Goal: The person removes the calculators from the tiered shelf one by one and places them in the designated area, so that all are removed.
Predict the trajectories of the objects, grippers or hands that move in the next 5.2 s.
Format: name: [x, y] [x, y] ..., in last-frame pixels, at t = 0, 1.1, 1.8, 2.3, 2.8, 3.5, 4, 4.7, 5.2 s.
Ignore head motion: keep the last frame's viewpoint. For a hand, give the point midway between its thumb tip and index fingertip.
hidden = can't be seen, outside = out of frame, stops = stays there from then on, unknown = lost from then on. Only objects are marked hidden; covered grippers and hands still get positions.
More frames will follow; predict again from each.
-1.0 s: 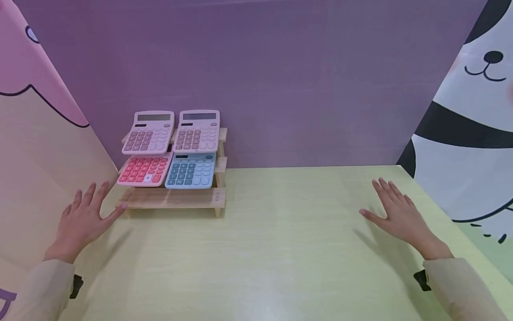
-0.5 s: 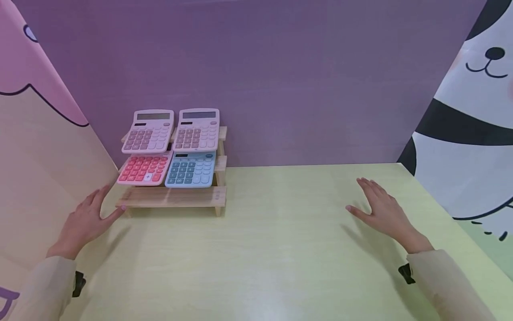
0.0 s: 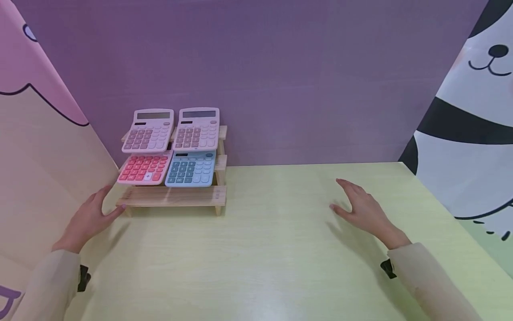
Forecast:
left hand: [134, 194] [143, 193] stops
right hand: [341, 192] [298, 184] [274, 178] [257, 176] [244, 173] [236, 168] [231, 168] stops

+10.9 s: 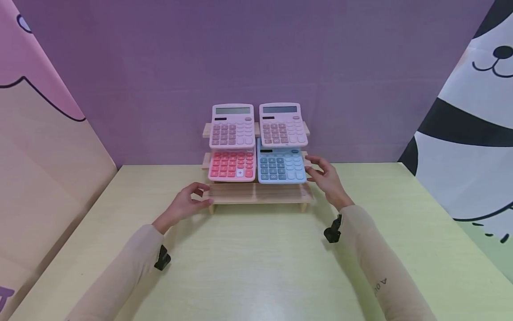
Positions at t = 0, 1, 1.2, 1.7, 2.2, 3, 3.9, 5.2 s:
right hand: [314, 161] [314, 161] [314, 161] [315, 161] [320, 155] [317, 142] [312, 140] [312, 138]

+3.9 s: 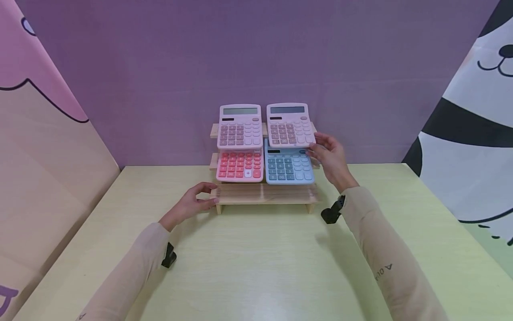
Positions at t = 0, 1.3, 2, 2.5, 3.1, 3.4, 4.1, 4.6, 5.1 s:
pale pink calculator: [290, 125] [290, 125] [289, 125] [289, 124] [296, 123] [303, 123] [321, 125] [336, 127] [347, 131]
right hand: [320, 141] [319, 138] [319, 138] [318, 137] [325, 137] [332, 138] [349, 139] [365, 141] [377, 146]

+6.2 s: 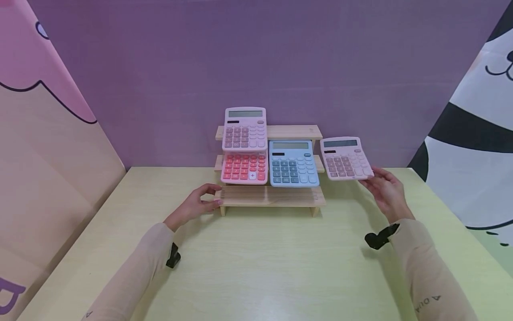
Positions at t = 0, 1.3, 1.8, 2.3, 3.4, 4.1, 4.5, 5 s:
pale pink calculator: [345, 158] [340, 172] [339, 175] stops
right hand: [374, 170] [366, 182] [365, 183] [364, 183] [362, 186] stops

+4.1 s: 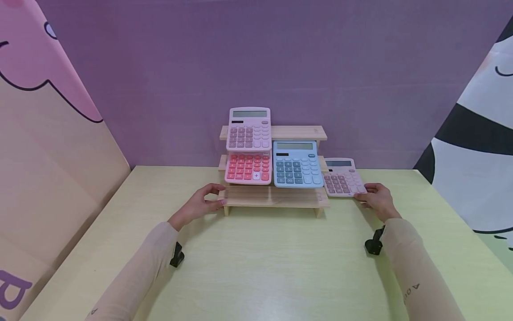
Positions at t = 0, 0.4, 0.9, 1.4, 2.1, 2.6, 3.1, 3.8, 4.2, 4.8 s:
right hand: [365, 189] [365, 190] [366, 189] [369, 184] [361, 170] [346, 164] [332, 160] [315, 156] [299, 155] [285, 151]

